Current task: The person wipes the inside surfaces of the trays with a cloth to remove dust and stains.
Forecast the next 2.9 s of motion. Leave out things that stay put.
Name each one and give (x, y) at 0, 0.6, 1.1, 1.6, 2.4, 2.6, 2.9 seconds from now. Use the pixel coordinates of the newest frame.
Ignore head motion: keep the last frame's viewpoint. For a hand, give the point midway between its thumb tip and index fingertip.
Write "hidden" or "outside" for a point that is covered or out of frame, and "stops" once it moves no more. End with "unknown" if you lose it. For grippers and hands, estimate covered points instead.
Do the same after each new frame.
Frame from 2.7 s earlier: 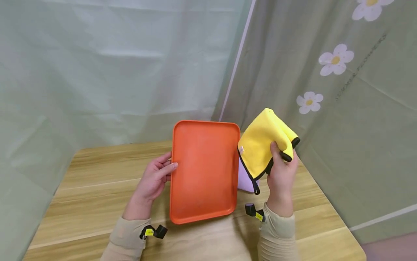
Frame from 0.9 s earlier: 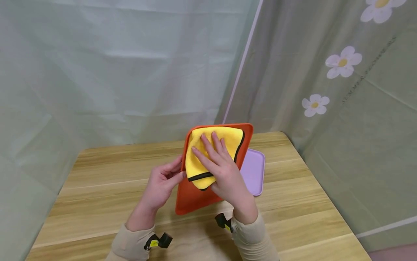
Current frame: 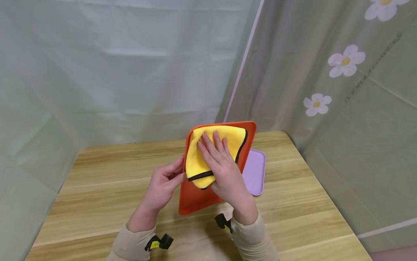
yellow cloth with black trim: (212, 154) (216, 151) (223, 151) (230, 148) (240, 145) stops
orange plastic tray: (214, 167) (213, 168) (210, 170) (208, 169) (205, 165) stops
left hand: (180, 165) (180, 165) (178, 165) (174, 164) (170, 162) stops
right hand: (200, 155) (198, 153) (208, 150) (215, 147) (226, 143) stops

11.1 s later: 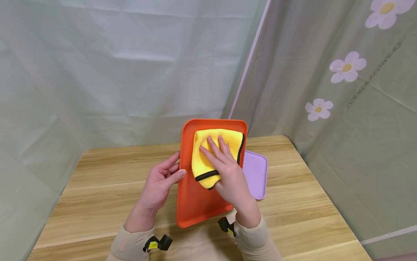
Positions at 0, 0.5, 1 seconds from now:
yellow cloth with black trim: (216, 156) (207, 160) hidden
right hand: (204, 159) (196, 164) unknown

